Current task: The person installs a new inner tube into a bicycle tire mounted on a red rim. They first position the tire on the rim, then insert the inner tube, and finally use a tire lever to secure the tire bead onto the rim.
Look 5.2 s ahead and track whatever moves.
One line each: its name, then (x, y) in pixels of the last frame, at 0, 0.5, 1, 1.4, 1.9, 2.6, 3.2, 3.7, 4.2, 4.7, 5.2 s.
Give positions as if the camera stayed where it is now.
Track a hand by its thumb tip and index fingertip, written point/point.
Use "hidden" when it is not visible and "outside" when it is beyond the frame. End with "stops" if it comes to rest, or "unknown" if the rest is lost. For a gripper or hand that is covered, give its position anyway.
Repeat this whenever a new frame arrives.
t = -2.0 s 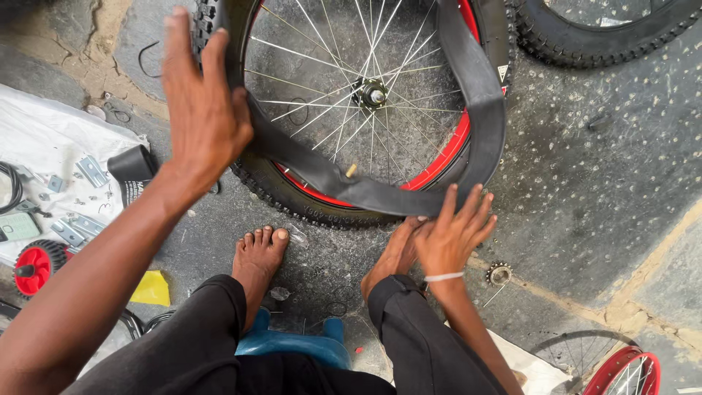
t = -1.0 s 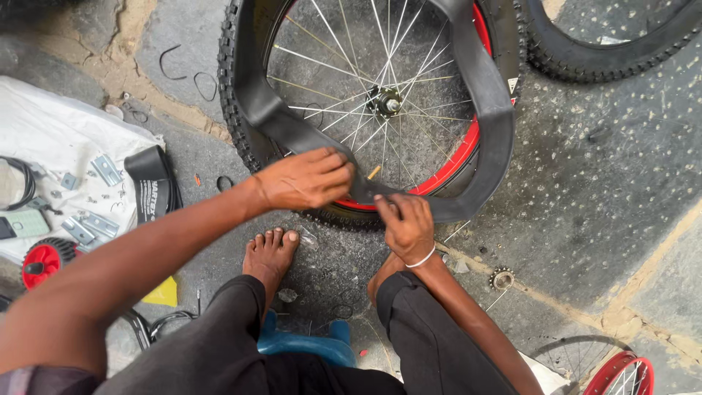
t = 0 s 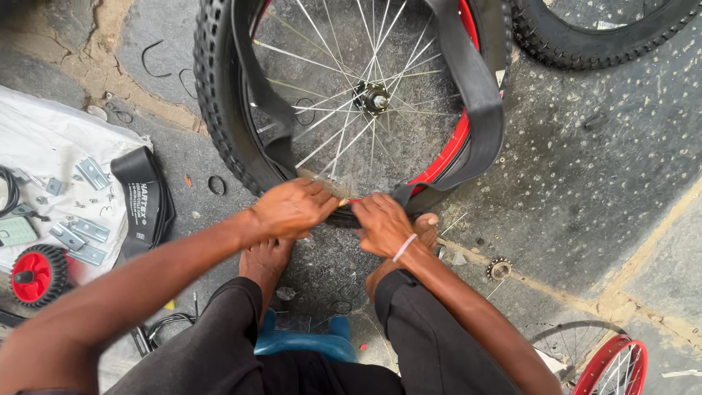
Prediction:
red-rimmed bicycle wheel with black knobby tire: (372, 99) (364, 99) (363, 95) stops
unfolded black inner tube with brass valve: (485, 118) (474, 126) (476, 123) (474, 125) (473, 130) (468, 124) (468, 124) stops
left hand: (312, 215)/(324, 198) (294, 210)/(298, 199) (297, 212)/(306, 200) (296, 218)/(302, 205) (299, 221)/(313, 199) (310, 209)/(318, 190) (308, 210)/(312, 197) (309, 214)/(306, 207) stops
right hand: (363, 230)/(358, 210) (340, 228)/(335, 205) (340, 234)/(328, 202) (322, 233)/(318, 205) (321, 227)/(325, 212) (322, 224)/(325, 210) (327, 226)/(329, 205) (319, 220)/(327, 207) (330, 219)/(334, 214) stops

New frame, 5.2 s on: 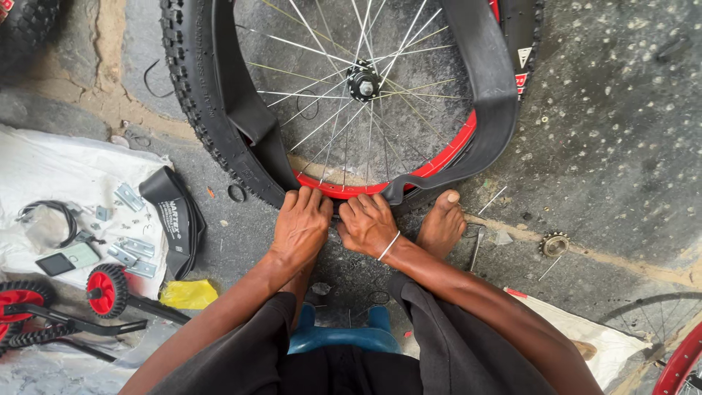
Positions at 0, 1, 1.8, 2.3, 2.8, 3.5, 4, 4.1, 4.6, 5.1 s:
unfolded black inner tube with brass valve: (495, 103) (494, 97) (496, 100) (499, 100) (499, 101) (502, 96) (504, 92) (499, 96) (503, 85) (499, 92)
left hand: (323, 216)/(323, 210) (323, 217)/(324, 205) (326, 205)/(327, 194) stops
right hand: (343, 222)/(350, 217) (342, 221)/(350, 216) (344, 222)/(346, 208) (346, 221)/(345, 207) (346, 219)/(347, 207) (343, 221)/(346, 207) (345, 220)/(348, 210) (345, 220)/(349, 211) (345, 218)/(350, 209) (352, 187)/(344, 173)

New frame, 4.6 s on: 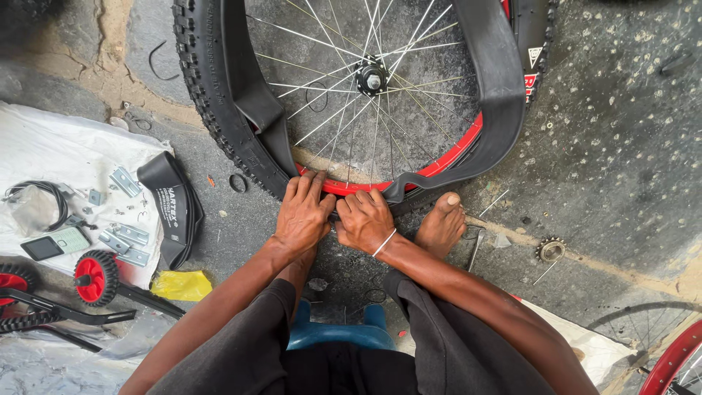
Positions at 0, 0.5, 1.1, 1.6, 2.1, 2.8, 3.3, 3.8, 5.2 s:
red-rimmed bicycle wheel with black knobby tire: (371, 77) (370, 83) (379, 65) (381, 71) (397, 65) (396, 58) (402, 60) (405, 58) (402, 48)
unfolded black inner tube with brass valve: (502, 99) (500, 104) (505, 96) (513, 111) (532, 99) (506, 21) (496, 8) (496, 7) (506, 3)
left hand: (324, 214)/(329, 197) (325, 209)/(328, 197) (325, 209)/(331, 188) (330, 216)/(331, 200) (336, 207)/(344, 192) (341, 200)/(342, 186) (342, 203)/(343, 185) (343, 202)/(344, 188) (349, 196)/(350, 182)
right hand: (341, 221)/(347, 212) (350, 190)/(343, 176) (338, 162)/(338, 158) (569, 231)/(577, 225) (567, 228)/(573, 224) (349, 153)/(349, 149) (362, 159)/(358, 157) (364, 158)/(359, 156) (362, 147)/(367, 134)

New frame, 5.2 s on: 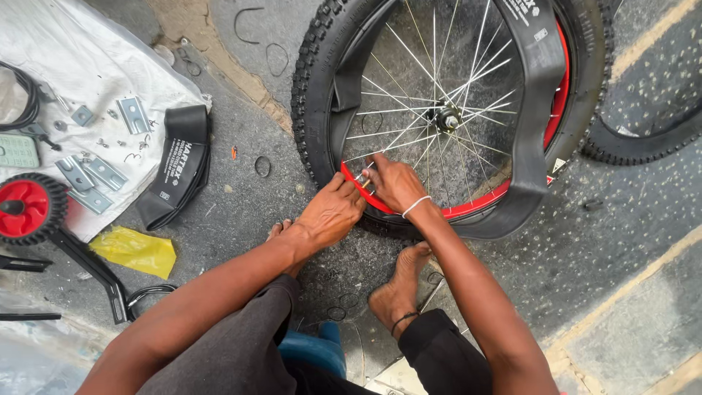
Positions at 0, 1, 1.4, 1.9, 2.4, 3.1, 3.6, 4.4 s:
right hand: (372, 174)/(378, 165) (369, 176)/(369, 164) (368, 171)/(373, 163) (370, 174)/(371, 160) (366, 182)/(363, 162) (370, 182)/(365, 154) (372, 180)/(364, 160) (364, 178)/(372, 164)

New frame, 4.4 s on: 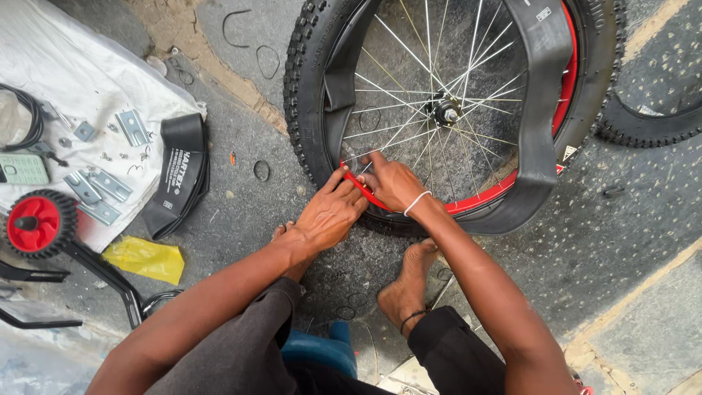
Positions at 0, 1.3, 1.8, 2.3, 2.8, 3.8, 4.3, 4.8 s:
red-rimmed bicycle wheel with black knobby tire: (445, 111) (440, 110) (441, 110) (443, 110) (444, 110) (453, 98) (444, 106) (442, 108)
unfolded black inner tube with brass valve: (537, 121) (533, 121) (533, 122) (535, 122) (536, 122) (530, 124) (525, 149) (525, 151)
left hand: (350, 213)/(364, 199) (347, 213)/(360, 197) (348, 211)/(358, 198) (347, 213)/(359, 200) (347, 212)/(361, 196) (327, 176)/(338, 160) (354, 209)/(367, 186) (343, 205)/(367, 185)
right hand: (362, 177)/(370, 162) (363, 175)/(370, 163) (363, 169)/(372, 160) (363, 174)/(370, 164) (361, 175)/(369, 163) (428, 233)/(436, 195) (444, 215)/(436, 189) (440, 231)/(432, 202)

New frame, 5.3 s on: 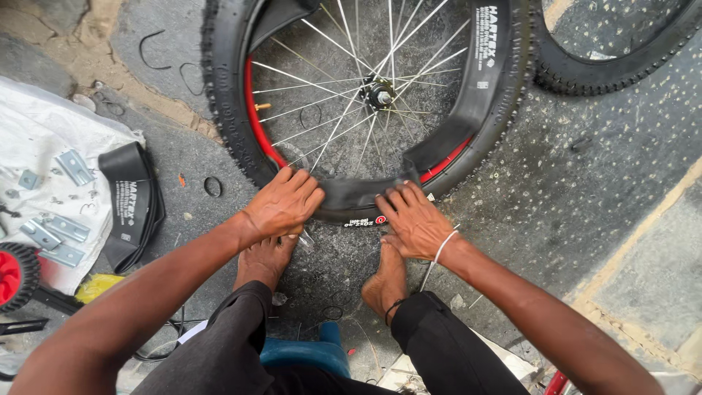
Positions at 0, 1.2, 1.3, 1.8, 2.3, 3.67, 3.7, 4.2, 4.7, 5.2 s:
red-rimmed bicycle wheel with black knobby tire: (378, 93) (378, 87) (383, 95) (392, 97) (393, 103) (387, 113) (385, 120) (389, 115) stops
unfolded black inner tube with brass valve: (466, 118) (271, 109) (272, 119) (271, 123) (272, 122) (279, 81) (288, 73) (303, 105) (293, 107) (310, 105)
left hand: (308, 204)/(307, 197) (393, 223)/(416, 190) (342, 208)/(376, 188) (313, 205)/(324, 196) (313, 232)/(331, 200) (342, 232)/(346, 224) (344, 234)/(347, 225) (310, 207)/(325, 195) (311, 214)/(325, 195) (325, 233)/(331, 220)
right hand: (387, 225)/(383, 197) (452, 177)/(448, 154) (400, 208)/(408, 186) (398, 228)/(404, 194) (345, 231)/(349, 200) (380, 241)/(379, 231) (384, 242)/(382, 232) (368, 219)/(366, 205) (369, 237)/(371, 201) (377, 240)/(370, 220)

